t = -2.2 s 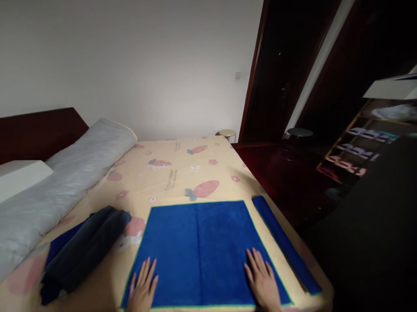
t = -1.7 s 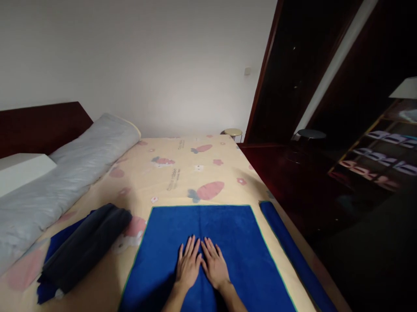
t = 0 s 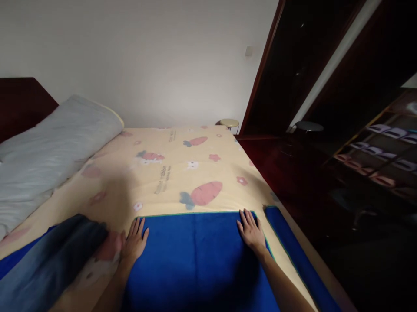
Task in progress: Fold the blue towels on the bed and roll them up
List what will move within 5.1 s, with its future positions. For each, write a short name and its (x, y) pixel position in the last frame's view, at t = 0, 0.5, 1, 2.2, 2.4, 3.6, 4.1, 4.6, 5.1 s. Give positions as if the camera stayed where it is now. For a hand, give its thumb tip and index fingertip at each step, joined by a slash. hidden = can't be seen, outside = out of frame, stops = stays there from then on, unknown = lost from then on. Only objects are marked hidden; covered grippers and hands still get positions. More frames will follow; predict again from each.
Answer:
blue towel with green trim: (197, 263) (197, 263) (196, 262) (200, 273) outside (208, 285) (197, 222) (197, 263) (198, 282)
left hand: (145, 228)/(144, 217) (200, 229)/(199, 216) (195, 214)/(197, 209) outside unknown

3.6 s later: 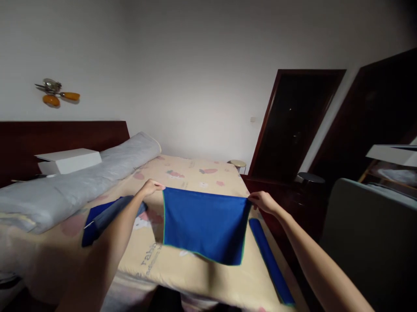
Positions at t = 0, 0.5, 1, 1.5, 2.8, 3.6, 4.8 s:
blue towel with green trim: (205, 224) (203, 203) (197, 244) (196, 256) stops
left hand: (166, 188)/(163, 186) (163, 195)/(162, 196) unknown
right hand: (246, 198)/(248, 200) (244, 203)/(244, 207) (239, 275)/(237, 279) (229, 266)/(229, 267) (219, 268)/(225, 253) (201, 251)/(203, 239) (211, 233)/(214, 225)

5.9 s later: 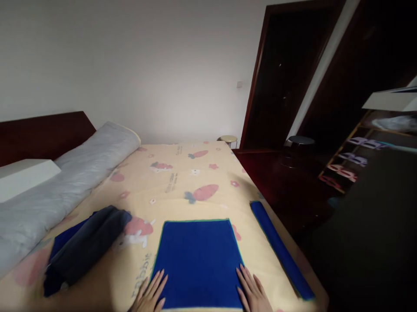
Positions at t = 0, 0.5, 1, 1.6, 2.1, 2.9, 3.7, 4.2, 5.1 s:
blue towel with green trim: (199, 262) (199, 262) (199, 262) (198, 259) (198, 255) stops
left hand: (163, 294)/(170, 275) (186, 311)/(194, 289) (145, 309)/(156, 295) (137, 304)/(150, 298) (143, 292)/(146, 293) (152, 290)/(155, 285) (176, 301)/(178, 284) (161, 311)/(168, 287) (194, 306)/(201, 282)
right hand: (236, 286)/(234, 267) (216, 311)/(210, 288) (250, 306)/(242, 295) (252, 303)/(247, 295) (250, 287)/(247, 283) (250, 287)/(248, 285) (186, 310)/(186, 287) (233, 307)/(227, 286) (241, 303)/(240, 284)

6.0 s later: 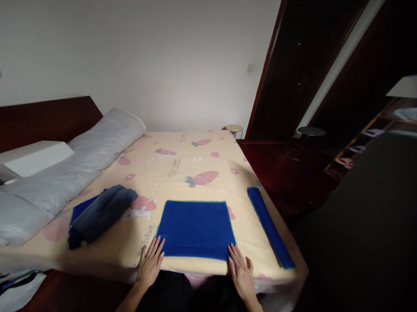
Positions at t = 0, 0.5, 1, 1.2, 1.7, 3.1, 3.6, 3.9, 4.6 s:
left hand: (162, 254)/(165, 240) (151, 257)/(157, 252) (149, 254)/(155, 252) (148, 256)/(154, 253) (149, 255)/(154, 254) (154, 243)/(157, 238) (183, 249)/(186, 244) (182, 248)/(182, 242) (162, 236)/(160, 240)
right hand: (228, 261)/(227, 247) (234, 263)/(230, 257) (239, 259)/(238, 255) (239, 260)/(239, 256) (227, 269)/(224, 257) (233, 242)/(232, 236) (205, 249)/(203, 245) (214, 246)/(215, 246) (227, 240)/(232, 245)

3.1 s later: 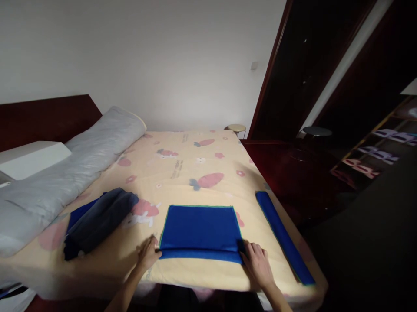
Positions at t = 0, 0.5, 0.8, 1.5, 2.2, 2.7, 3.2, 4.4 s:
left hand: (157, 252)/(161, 246) (188, 260)/(192, 253) (187, 258)/(188, 251) (165, 245)/(163, 248) (179, 252)/(183, 238) (175, 246)/(175, 232) (172, 244)/(172, 230) (182, 232)/(185, 220)
right hand: (243, 252)/(241, 245) (213, 260)/(211, 255) (222, 256)/(223, 256) (237, 249)/(242, 255) (225, 257)/(223, 244) (228, 251)/(229, 238) (229, 245)/(230, 234) (217, 232)/(216, 221)

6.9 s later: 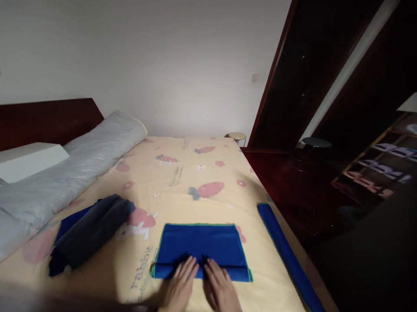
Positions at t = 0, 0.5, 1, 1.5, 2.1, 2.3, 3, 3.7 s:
left hand: (183, 278)/(194, 265) (190, 280)/(196, 262) (190, 279)/(197, 262) (187, 275)/(194, 260) (184, 250)/(185, 236) (165, 240)/(164, 226) (162, 263)/(165, 245) (153, 274)/(164, 265)
right hand: (215, 282)/(209, 266) (211, 279)/(207, 260) (211, 279)/(205, 264) (210, 278)/(205, 263) (216, 255)/(213, 243) (233, 251)/(232, 238) (248, 279)/(241, 259) (242, 278)/(236, 272)

